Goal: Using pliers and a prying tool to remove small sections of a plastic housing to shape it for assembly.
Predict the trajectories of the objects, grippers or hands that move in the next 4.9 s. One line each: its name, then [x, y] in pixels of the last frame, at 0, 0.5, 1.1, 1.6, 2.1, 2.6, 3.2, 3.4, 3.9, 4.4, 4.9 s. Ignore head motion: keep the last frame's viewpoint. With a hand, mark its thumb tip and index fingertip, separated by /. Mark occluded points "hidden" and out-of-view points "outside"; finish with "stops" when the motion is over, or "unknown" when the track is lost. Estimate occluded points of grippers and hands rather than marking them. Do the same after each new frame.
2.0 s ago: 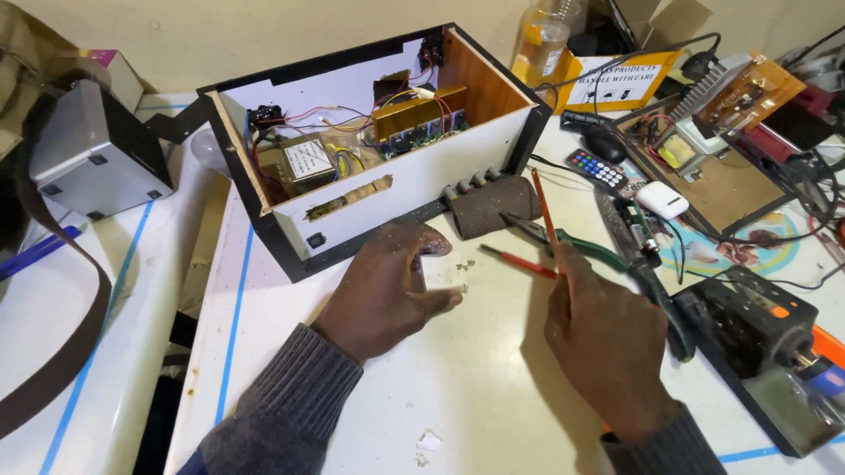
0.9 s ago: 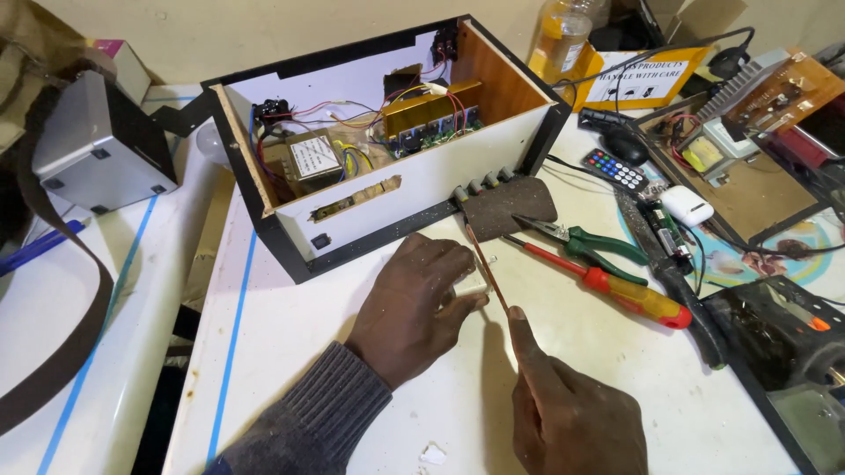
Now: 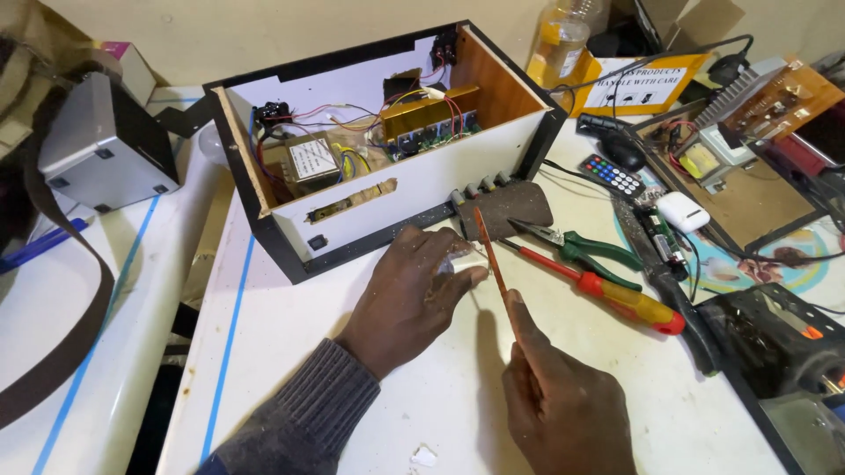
white plastic charger housing: [465, 261] [472, 260] [446, 271] [445, 276] [450, 282] [450, 280] [464, 312] [459, 323] [460, 308] [434, 274] [412, 251]
orange hacksaw blade: [510, 309] [513, 314] [510, 317] [509, 317] [512, 315] [508, 351] [459, 366] stops
green-handled needle-nose pliers: [572, 245] [572, 245] [572, 245] [572, 245] [572, 245] [572, 245] [572, 245] [572, 245] [572, 245] [572, 239] [612, 214]
red and yellow screwdriver: [594, 285] [594, 285] [594, 285] [594, 285] [594, 285] [594, 285] [594, 285] [594, 285] [594, 285] [594, 285] [602, 307]
left hand: [481, 269]/[466, 261] [471, 237]/[450, 263] [442, 208]/[435, 266] [433, 199]/[467, 250] [435, 204]/[469, 259] [430, 208]/[411, 269] [457, 233]/[425, 297] [448, 241]/[424, 302] [451, 228]/[437, 285] [424, 200]/[406, 272] [382, 187]/[397, 237]
right hand: [517, 358]/[514, 292] [517, 349]/[514, 289] [515, 349]/[513, 288] [505, 351]/[513, 291] [514, 347]/[517, 308] [508, 322]/[490, 299] [482, 331]/[463, 348] [482, 338]/[465, 355] [549, 333]/[550, 314] [570, 253]/[600, 266] [574, 241]/[612, 253]

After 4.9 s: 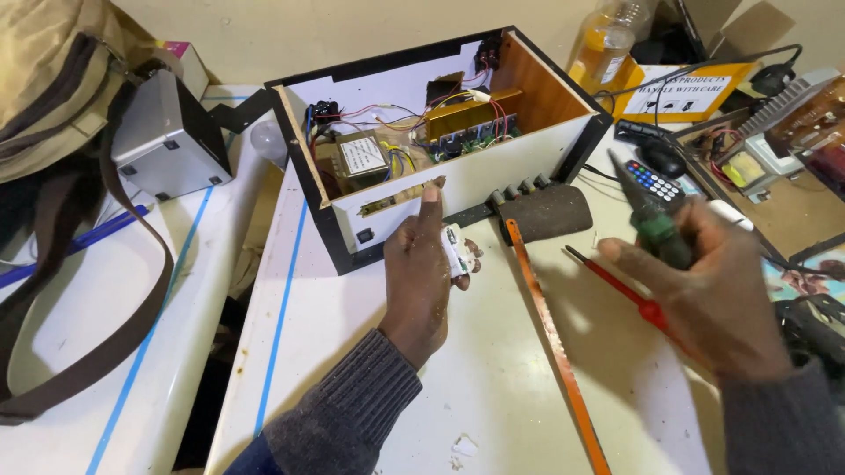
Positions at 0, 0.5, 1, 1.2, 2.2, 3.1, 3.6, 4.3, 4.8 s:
white plastic charger housing: [457, 251] [447, 243] [431, 257] [435, 257] [448, 238] [447, 245] [454, 256] stops
green-handled needle-nose pliers: [656, 222] [534, 286] [513, 317] [518, 320] [559, 270] [536, 279] [534, 300] [539, 303] [542, 304]
left hand: [430, 188]/[442, 236] [405, 187]/[447, 224] [382, 194]/[409, 243] [386, 189]/[436, 233] [409, 182]/[436, 226] [423, 197]/[448, 238] [438, 210]/[459, 249] [438, 208]/[464, 249] [434, 206]/[466, 244]
right hand: [617, 246]/[655, 260] [523, 306]/[551, 312] [490, 332]/[529, 355] [486, 333]/[518, 364] [538, 284]/[559, 285] [532, 292]/[562, 309] [513, 306]/[555, 328] [526, 310]/[563, 333] [514, 316]/[559, 335]

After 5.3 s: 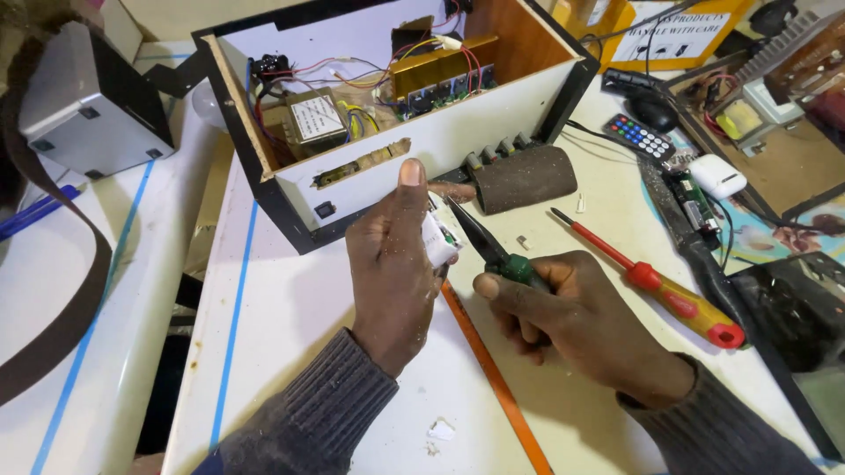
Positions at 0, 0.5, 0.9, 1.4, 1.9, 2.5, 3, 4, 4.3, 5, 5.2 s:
white plastic charger housing: [440, 234] [409, 219] [413, 219] [430, 222] [417, 216] [417, 212] [432, 229] [426, 224] [422, 227] [403, 229] [397, 231]
green-handled needle-nose pliers: [511, 269] [525, 249] [518, 251] [514, 260] [520, 265] [516, 252] [511, 258] [518, 250] [513, 255] [492, 261] [484, 273]
left hand: [414, 167]/[474, 201] [364, 164]/[428, 191] [374, 168]/[425, 205] [398, 174]/[432, 214] [392, 158]/[432, 189] [397, 151]/[448, 176] [423, 175]/[459, 191] [399, 171]/[438, 199] [406, 178]/[446, 198] [354, 185]/[388, 238] [349, 183]/[411, 224]
right hand: [478, 282]/[536, 331] [528, 270]/[547, 264] [520, 278]/[553, 287] [503, 270]/[545, 299] [490, 276]/[570, 305] [513, 271]/[537, 283] [491, 269]/[538, 281] [510, 264]/[539, 270] [499, 266]/[541, 281] [469, 274]/[522, 292] [453, 287]/[511, 301]

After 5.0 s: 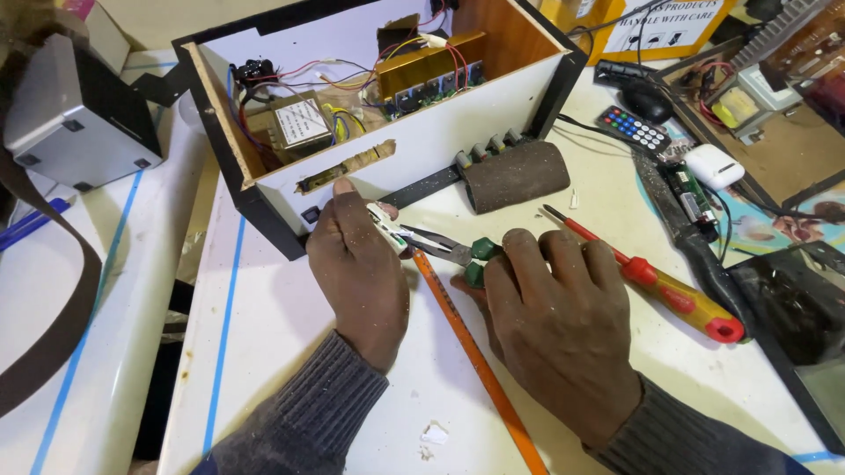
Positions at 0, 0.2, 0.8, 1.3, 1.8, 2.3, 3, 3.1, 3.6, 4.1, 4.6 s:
white plastic charger housing: [387, 230] [381, 232] [380, 233] [380, 230] [393, 235] [394, 236] [389, 243] [386, 242] [360, 221] [361, 224] [371, 211]
green-handled needle-nose pliers: [475, 260] [470, 272] [487, 293] [488, 269] [523, 235] [521, 244] [503, 271] [495, 275] [458, 312] [458, 312] [491, 260]
left hand: [335, 187]/[372, 239] [330, 185]/[396, 224] [329, 162]/[387, 217] [340, 154]/[417, 188] [349, 150]/[418, 196] [352, 158]/[411, 201] [344, 148]/[396, 209] [339, 147]/[391, 211] [290, 137]/[373, 196] [287, 139]/[375, 205] [313, 147]/[376, 193]
right hand: [452, 274]/[508, 290] [438, 287]/[498, 300] [459, 298]/[515, 340] [484, 276]/[517, 332] [512, 256]/[504, 298] [508, 262]/[498, 303] [492, 283]/[482, 327] [484, 292]/[465, 321] [457, 335]/[448, 371] [456, 319]/[474, 371] [475, 285]/[506, 282]

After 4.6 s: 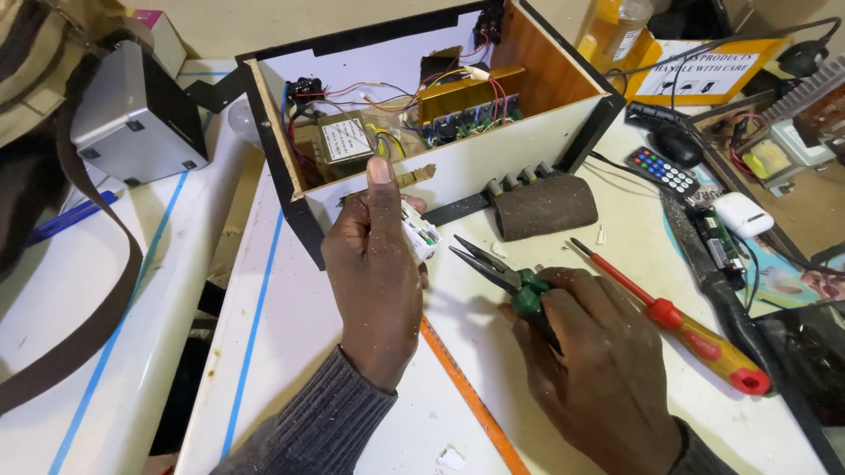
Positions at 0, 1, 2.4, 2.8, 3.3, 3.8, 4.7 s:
white plastic charger housing: [419, 234] [416, 261] [464, 252] [461, 272] [463, 277] [468, 276] [466, 258]
green-handled needle-nose pliers: [526, 290] [511, 315] [599, 257] [587, 270] [659, 282] [641, 253] [636, 261]
left hand: [373, 170]/[423, 217] [352, 185]/[434, 257] [453, 216]/[499, 215] [448, 225]/[508, 236] [453, 238]/[512, 239] [458, 240]/[495, 235] [455, 224]/[479, 217]
right hand: [509, 313]/[539, 313] [485, 332]/[521, 342] [581, 274]/[552, 304] [570, 286]/[544, 321] [613, 258]/[660, 302] [605, 269]/[593, 240] [609, 262]/[617, 296]

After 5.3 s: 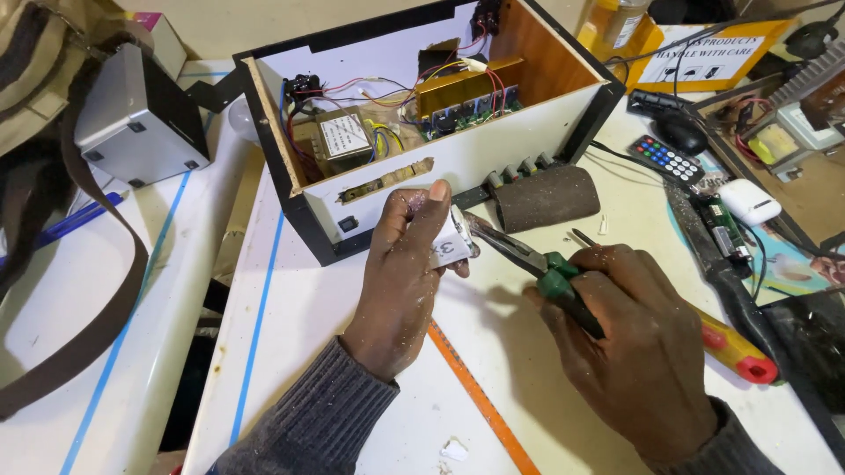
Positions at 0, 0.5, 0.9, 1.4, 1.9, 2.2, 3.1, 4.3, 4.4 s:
white plastic charger housing: [452, 239] [451, 230] [451, 235] [451, 242] [451, 248] [422, 232] [454, 262] [514, 311] [514, 311]
green-handled needle-nose pliers: [553, 274] [545, 280] [539, 283] [527, 292] [523, 298] [528, 286] [540, 284] [663, 326] [658, 330]
left hand: [442, 190]/[443, 215] [429, 193]/[430, 224] [447, 201]/[436, 225] [467, 224]/[456, 238] [437, 193]/[426, 250] [449, 199]/[436, 220] [459, 283]/[441, 250] [587, 359]/[590, 219] [586, 356]/[586, 215]
right hand: [541, 294]/[566, 296] [536, 298]/[556, 300] [529, 299]/[554, 304] [516, 303]/[553, 324] [505, 315]/[551, 327] [518, 299]/[555, 317] [558, 292]/[579, 307] [657, 326]/[677, 328] [650, 329]/[677, 335]

